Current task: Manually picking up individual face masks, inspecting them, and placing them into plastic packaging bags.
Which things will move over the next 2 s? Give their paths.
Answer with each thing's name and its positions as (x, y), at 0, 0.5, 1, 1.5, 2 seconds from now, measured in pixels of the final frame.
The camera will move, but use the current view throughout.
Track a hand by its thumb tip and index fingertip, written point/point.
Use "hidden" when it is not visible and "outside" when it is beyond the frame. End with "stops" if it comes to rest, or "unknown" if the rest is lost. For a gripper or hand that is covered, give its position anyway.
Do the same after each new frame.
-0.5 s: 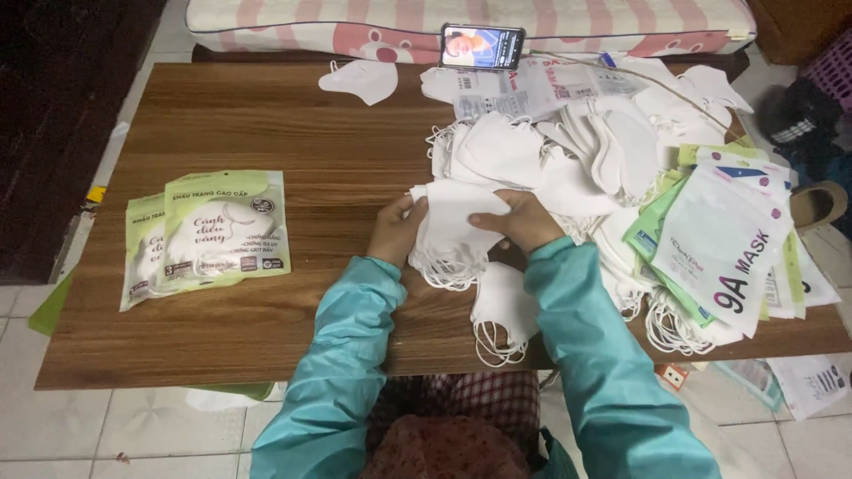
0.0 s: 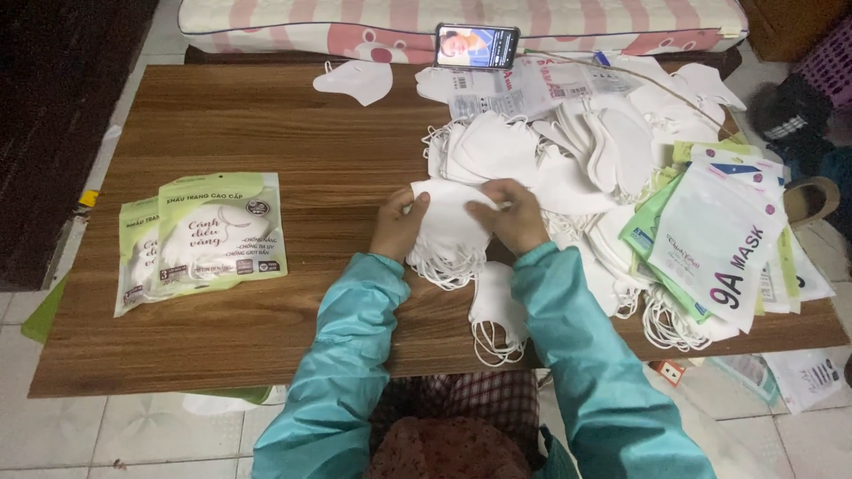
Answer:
white face mask: (454, 213) (416, 180) (412, 324) (429, 321) (420, 323)
white face mask: (501, 301) (502, 297) (508, 291) (521, 284) (443, 337)
left hand: (426, 192)/(429, 193) (383, 173)/(383, 161) (374, 315)/(379, 304) (396, 308)/(404, 300) (404, 313)/(416, 305)
right hand: (469, 203)/(483, 187) (500, 297)/(522, 262) (516, 285)/(528, 263) (549, 277)/(546, 270) (454, 312)/(450, 307)

